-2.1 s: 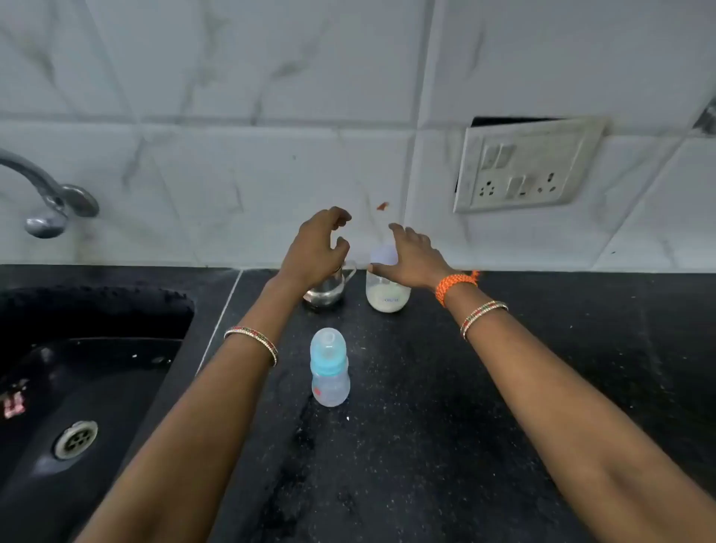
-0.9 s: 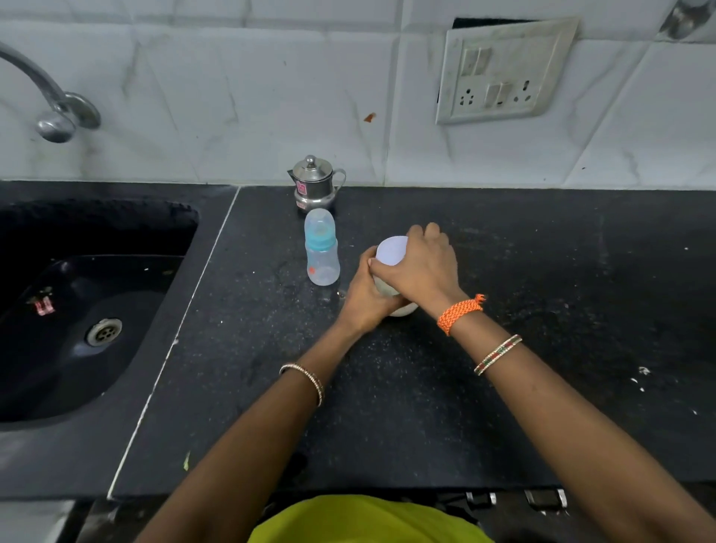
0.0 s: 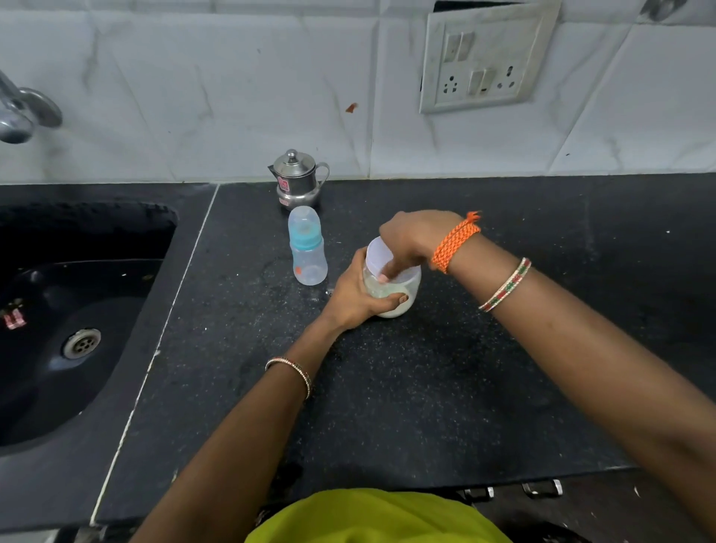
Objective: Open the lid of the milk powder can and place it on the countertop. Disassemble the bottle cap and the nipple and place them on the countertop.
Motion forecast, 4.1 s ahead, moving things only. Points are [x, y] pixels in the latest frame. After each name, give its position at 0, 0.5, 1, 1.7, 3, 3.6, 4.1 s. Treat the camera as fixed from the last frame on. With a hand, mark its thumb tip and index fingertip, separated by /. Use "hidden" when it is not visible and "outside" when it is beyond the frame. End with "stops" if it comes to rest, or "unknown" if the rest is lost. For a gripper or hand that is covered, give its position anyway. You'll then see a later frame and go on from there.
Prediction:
clear milk powder jar: [394, 289] [392, 289] [392, 289] [385, 265] [383, 256] stops
round lavender jar lid: [386, 255] [389, 255] [387, 258] [402, 226] [381, 325] stops
translucent baby bottle: [309, 264] [309, 264] [309, 264] [309, 264] [307, 264] [235, 277] [228, 271]
clear dome bottle cap: [303, 219] [303, 219] [303, 219] [303, 219] [296, 219] [262, 208] [293, 263]
bottle nipple with blue ring: [305, 237] [305, 237] [305, 237] [305, 237] hidden [245, 230] [228, 227]
left hand: [403, 299]/[380, 251] [403, 299]/[377, 248] [402, 300]/[374, 249] [403, 282]/[359, 227] [305, 287]/[272, 253] [251, 258]/[252, 258] [246, 253]/[231, 243]
right hand: [385, 275]/[393, 246] [402, 272]/[375, 246] [392, 286]/[354, 239] [386, 244]/[400, 188] [281, 225]/[302, 188] [254, 230]/[241, 208] [298, 271]/[288, 244]

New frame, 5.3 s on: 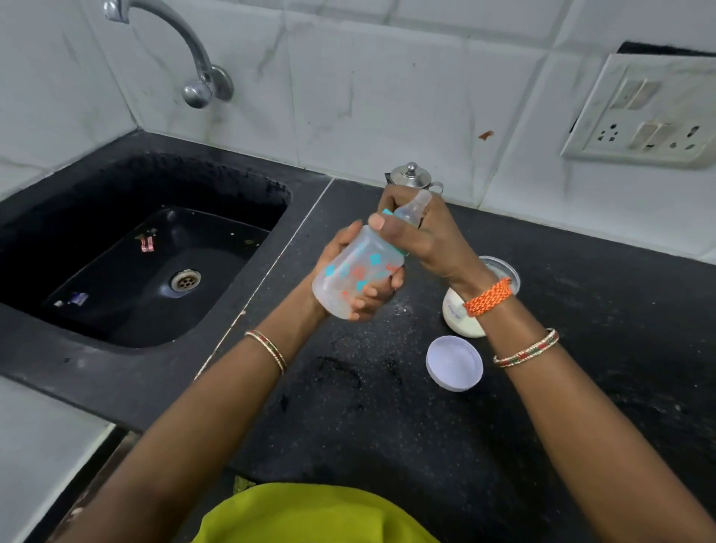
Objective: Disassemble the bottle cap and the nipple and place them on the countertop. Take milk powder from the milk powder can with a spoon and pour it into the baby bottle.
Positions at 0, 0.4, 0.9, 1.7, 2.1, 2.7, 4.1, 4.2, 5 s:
translucent baby bottle: [356, 274] [352, 276] [346, 290] [352, 283] [353, 290] stops
bottle nipple with blue ring: [401, 217] [395, 239] [386, 251] [386, 317] stops
left hand: [390, 237]/[428, 297] [377, 247]/[409, 298] [361, 259]/[386, 298] [367, 301]/[356, 268] [367, 294]/[343, 243] [467, 312]/[458, 251] [461, 314]/[454, 269] [460, 314]/[455, 270] [467, 313]/[461, 278]
right hand: [368, 215]/[389, 235] [382, 217]/[377, 227] [381, 266]/[378, 244] [387, 328]/[377, 295] [414, 283]/[413, 264] [491, 291]/[508, 288] [504, 259]/[499, 261] [510, 259]/[504, 260] [495, 281]/[493, 290]

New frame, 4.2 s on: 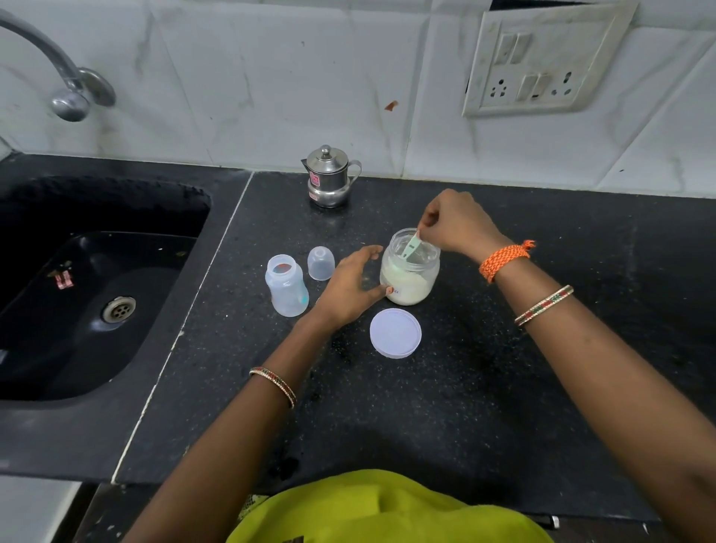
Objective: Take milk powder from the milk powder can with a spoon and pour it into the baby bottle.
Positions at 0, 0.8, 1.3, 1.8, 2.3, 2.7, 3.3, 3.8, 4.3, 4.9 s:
small mint green scoop: [411, 249] [415, 254] [418, 258] [424, 247] [426, 254] [424, 256] [425, 247] [431, 222] [313, 227] [290, 251]
left hand: [391, 287]/[380, 247] [398, 285]/[386, 253] [395, 287]/[383, 255] [390, 281]/[379, 249] [394, 281]/[386, 250] [392, 279]/[384, 246] [391, 279]/[382, 245] [365, 255]/[368, 227] [247, 278]/[243, 248] [298, 300]/[266, 262]
right hand: [425, 227]/[421, 229] [417, 250]/[416, 259] [421, 249]/[437, 254] [442, 226]/[445, 232] [439, 236]/[445, 239] [437, 236]/[442, 238] [444, 229]/[446, 232] [461, 203]/[457, 211] [336, 204]/[335, 210] [306, 226]/[306, 231]

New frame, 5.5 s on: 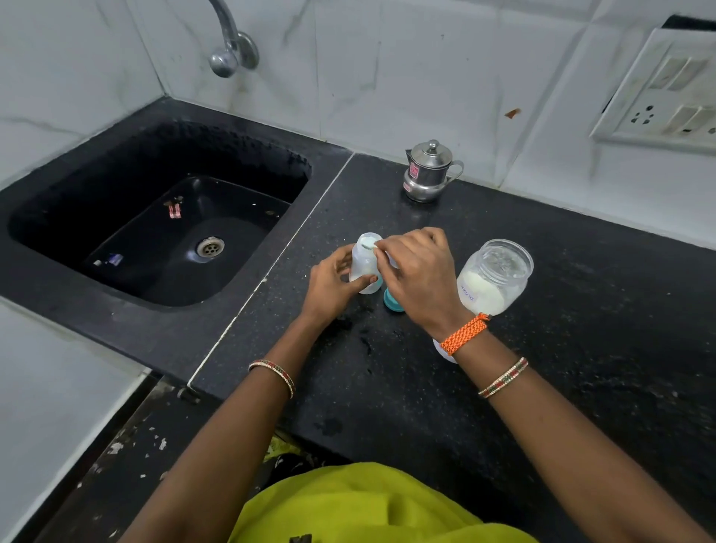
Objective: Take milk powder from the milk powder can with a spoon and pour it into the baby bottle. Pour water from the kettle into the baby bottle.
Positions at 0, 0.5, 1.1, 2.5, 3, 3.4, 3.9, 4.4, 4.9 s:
small mint green scoop: [375, 244] [372, 242] [374, 241] hidden hidden hidden [492, 266] stops
small steel kettle: [428, 171] [428, 171] [428, 171] [428, 171] [428, 171] [428, 171] [428, 171] [433, 168] [439, 157]
left hand: [375, 278]/[363, 249] [374, 279]/[362, 249] [376, 280]/[363, 249] [483, 273]/[487, 243] [480, 274]/[484, 256] [466, 249]/[481, 221] [399, 151]/[411, 132] [394, 158]/[402, 144] [371, 195]/[381, 177]
right hand: [380, 249]/[382, 250] [383, 248]/[381, 243] [388, 243]/[387, 236] [504, 263]/[506, 269] [498, 264]/[511, 262] [505, 250]/[501, 252] [485, 171]/[486, 161] [460, 161]/[461, 161] [479, 138]/[479, 134]

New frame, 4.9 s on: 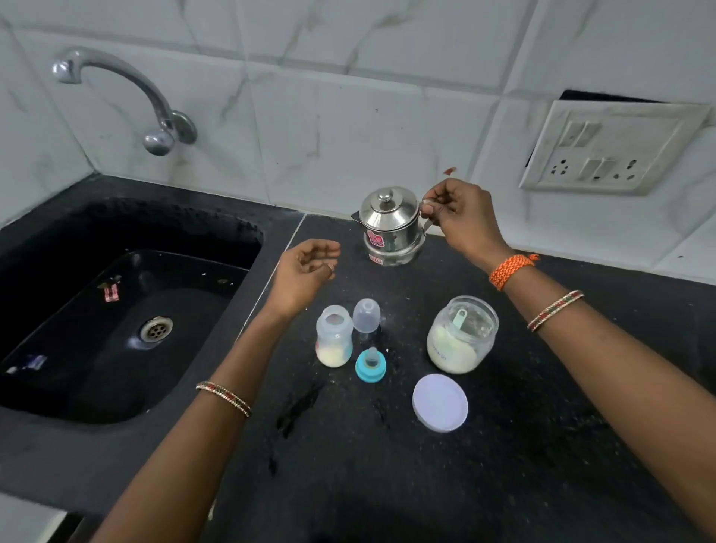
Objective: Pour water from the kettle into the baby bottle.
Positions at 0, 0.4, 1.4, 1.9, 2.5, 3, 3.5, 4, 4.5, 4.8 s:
small steel kettle: [392, 226] [382, 282] [386, 293] [393, 289] stops
left hand: [329, 266]/[337, 248] [307, 338]/[310, 317] [326, 359]/[318, 332] [328, 366]/[310, 324] [329, 366]/[315, 328] [328, 368]/[314, 327] [328, 365]/[317, 333] stops
right hand: [427, 205]/[426, 201] [405, 242]/[402, 238] [394, 252]/[388, 249] [398, 247]/[394, 242] [399, 240]/[392, 236] [394, 239]/[389, 236] [392, 237]/[386, 232] stops

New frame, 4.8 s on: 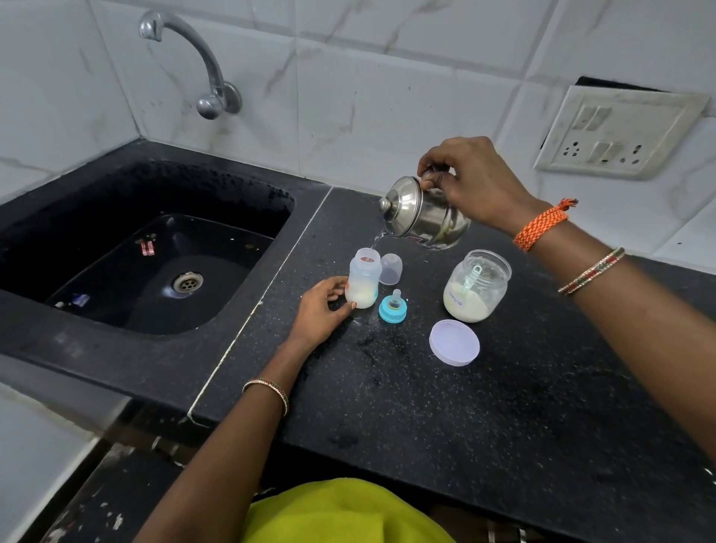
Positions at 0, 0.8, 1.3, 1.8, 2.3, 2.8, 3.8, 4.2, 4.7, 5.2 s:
small steel kettle: [425, 213] [420, 216] [416, 219] [405, 223] [394, 225] [388, 230] [385, 229] [398, 229] [402, 227] [384, 229]
right hand: [426, 172]/[422, 170] [426, 175]/[416, 176] [424, 179]/[410, 181] [411, 185]/[394, 184] [400, 197]/[386, 193] [407, 204]/[384, 203] [401, 204]/[384, 209] [411, 212]/[391, 205] [411, 198]/[395, 195] [403, 202]/[381, 204]

